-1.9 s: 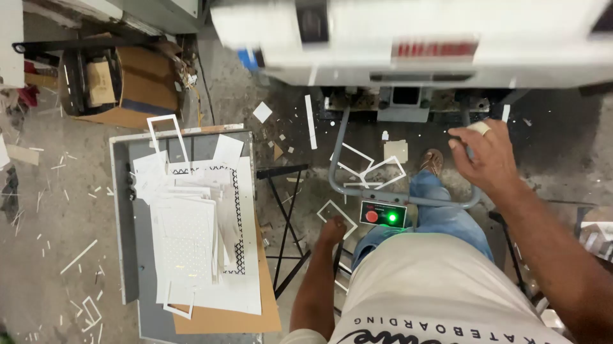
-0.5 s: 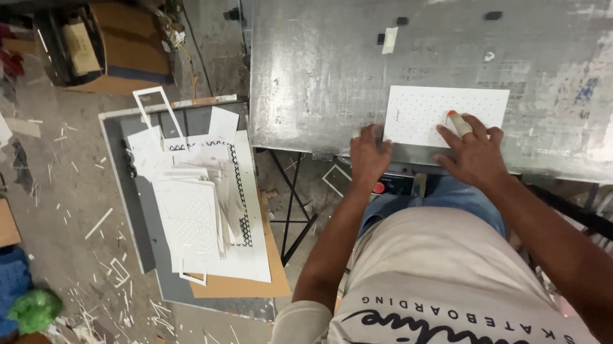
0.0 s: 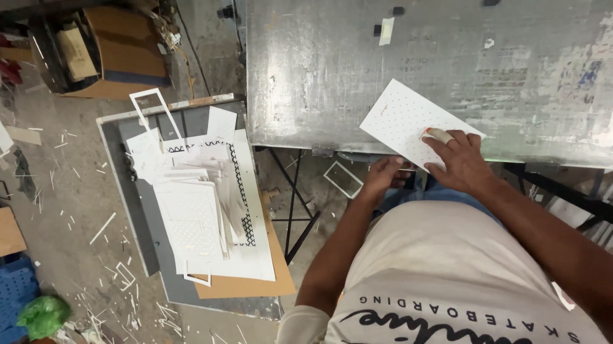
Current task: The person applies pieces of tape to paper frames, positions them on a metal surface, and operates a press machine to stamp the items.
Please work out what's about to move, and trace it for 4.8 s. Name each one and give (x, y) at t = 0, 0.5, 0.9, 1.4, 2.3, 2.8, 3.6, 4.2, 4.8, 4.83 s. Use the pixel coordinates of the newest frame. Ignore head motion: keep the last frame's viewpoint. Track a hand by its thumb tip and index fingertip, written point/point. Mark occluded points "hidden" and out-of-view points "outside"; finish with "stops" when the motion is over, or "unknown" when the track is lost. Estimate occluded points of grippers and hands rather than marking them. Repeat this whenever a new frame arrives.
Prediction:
white dotted card: (420, 129) (421, 136) (427, 127) (434, 89) (505, 48) (500, 52) (557, 130) (583, 136) (522, 110) (519, 107)
left hand: (401, 161)/(404, 162) (407, 155)/(406, 163) (411, 147)/(409, 151) (399, 117)/(397, 118) (399, 90)/(397, 91) (401, 95)/(398, 98) (444, 136)/(447, 128) (436, 124)/(427, 127) (429, 118)/(428, 113) (427, 117)/(428, 112)
right hand: (428, 169)/(427, 138) (434, 160)/(429, 138) (447, 148)/(444, 128) (505, 103)/(516, 80) (516, 88)/(502, 80) (518, 92)/(504, 76) (535, 40)/(529, 3) (544, 29)/outside (553, 11)/outside (553, 11)/outside

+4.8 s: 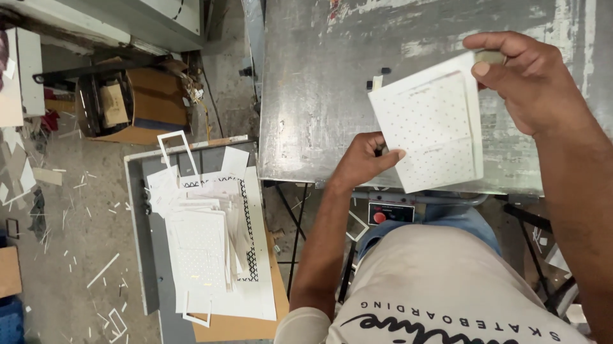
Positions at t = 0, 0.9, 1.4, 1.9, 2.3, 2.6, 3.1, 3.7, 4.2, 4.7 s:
white dotted card: (430, 125) (201, 205) (195, 243) (199, 237) stops
left hand: (401, 153)/(403, 149) (222, 217)/(230, 223) (213, 240)/(218, 234) (235, 208)/(245, 206) (381, 180)/(381, 174) (421, 197)/(424, 187) (468, 207)/(474, 199) (578, 261)/(589, 249) outside outside
right hand: (475, 71)/(469, 51) (466, 145)/(466, 135) (460, 152)/(459, 140) (465, 161)/(468, 152) (488, 192)/(489, 181) (546, 230)/(552, 222) outside outside outside outside

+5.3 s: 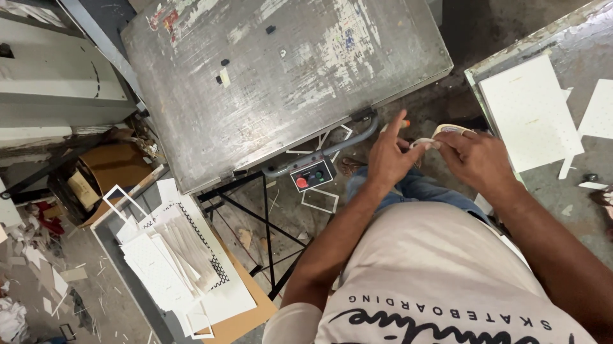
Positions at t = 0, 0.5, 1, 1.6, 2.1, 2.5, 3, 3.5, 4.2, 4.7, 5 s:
roll of masking tape: (454, 135) (453, 142) (544, 125) (553, 137) (553, 137) (553, 137) hidden hidden hidden hidden hidden
small piece of masking tape: (423, 142) (428, 148) (372, 118) (361, 125) (291, 121) (261, 128) (261, 109) (255, 99) (258, 93) (251, 95) (250, 96)
left hand: (429, 148)/(402, 116) (428, 157)/(430, 154) (364, 120)/(369, 114) (334, 128)/(357, 118) (273, 132)/(295, 116) (244, 130)/(266, 127) (215, 122)/(243, 101) (229, 107)/(251, 103) (263, 103)/(264, 104) (258, 101)/(258, 102) (257, 102)/(257, 101)
right hand: (437, 145)/(439, 137) (442, 155)/(440, 147) (519, 138)/(519, 131) (400, 137)/(404, 119) (296, 136)/(292, 126) (267, 131)/(264, 127) (266, 108)/(266, 107) (266, 93)/(264, 92) (255, 90)/(256, 85) (250, 94)/(246, 89) (250, 95)/(245, 90)

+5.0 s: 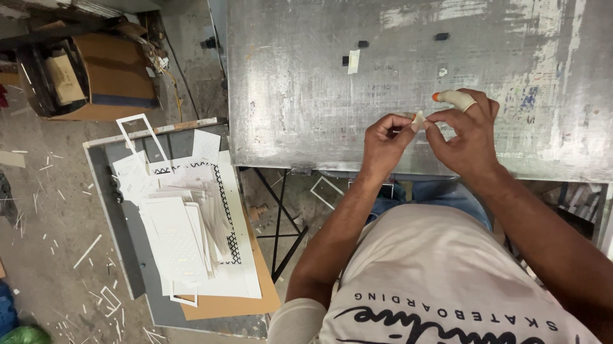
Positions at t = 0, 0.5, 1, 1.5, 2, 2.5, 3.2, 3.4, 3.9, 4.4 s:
small piece of masking tape: (419, 120) (418, 122) (418, 122) (416, 122) (424, 125) (425, 135) (416, 126) (418, 126) stops
left hand: (415, 126)/(415, 125) (416, 127)/(417, 126) (416, 128)/(416, 126) (408, 128)/(410, 124) (417, 135)/(416, 129) (426, 141)/(426, 131) (411, 122)/(409, 123) (412, 122)/(414, 123) (402, 119)/(403, 114) (414, 131)/(416, 132)
right hand: (427, 125)/(432, 120) (425, 128)/(427, 122) (425, 133)/(425, 122) (434, 124)/(435, 110) (435, 124)/(434, 123) (425, 141)/(427, 133) (429, 131)/(426, 120) (424, 131)/(421, 125) (424, 130)/(424, 125) (434, 128)/(428, 124)

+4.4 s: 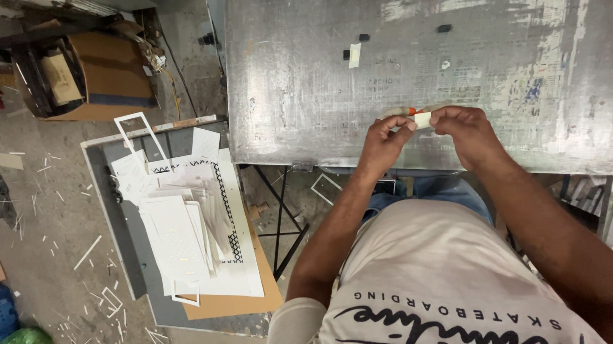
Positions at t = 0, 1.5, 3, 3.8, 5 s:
small piece of masking tape: (422, 119) (393, 116) (357, 68) (352, 64) (352, 65)
left hand: (415, 125)/(417, 127) (389, 120)/(387, 117) (353, 73)/(353, 73) (348, 67)/(348, 70) (349, 66)/(346, 73)
right hand: (435, 122)/(428, 119) (399, 121)/(397, 111) (362, 62)/(365, 64) (356, 62)/(363, 65) (356, 63)/(363, 64)

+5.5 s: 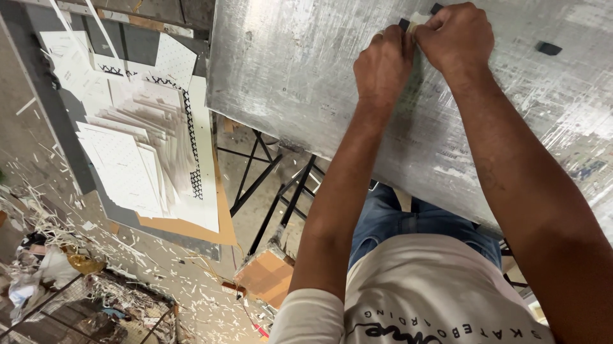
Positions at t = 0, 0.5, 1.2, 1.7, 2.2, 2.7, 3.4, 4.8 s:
left hand: (411, 32)/(398, 41) (410, 32)/(398, 42) (380, 50)/(372, 33) (393, 54)/(404, 14) (393, 48)/(400, 12) (392, 49)/(399, 13) (396, 59)/(417, 35) (399, 61)/(420, 32)
right hand: (417, 31)/(427, 34) (424, 31)/(443, 27) (430, 39)/outside (429, 30)/outside (422, 39)/outside (424, 35)/outside (430, 32)/outside (430, 33)/outside

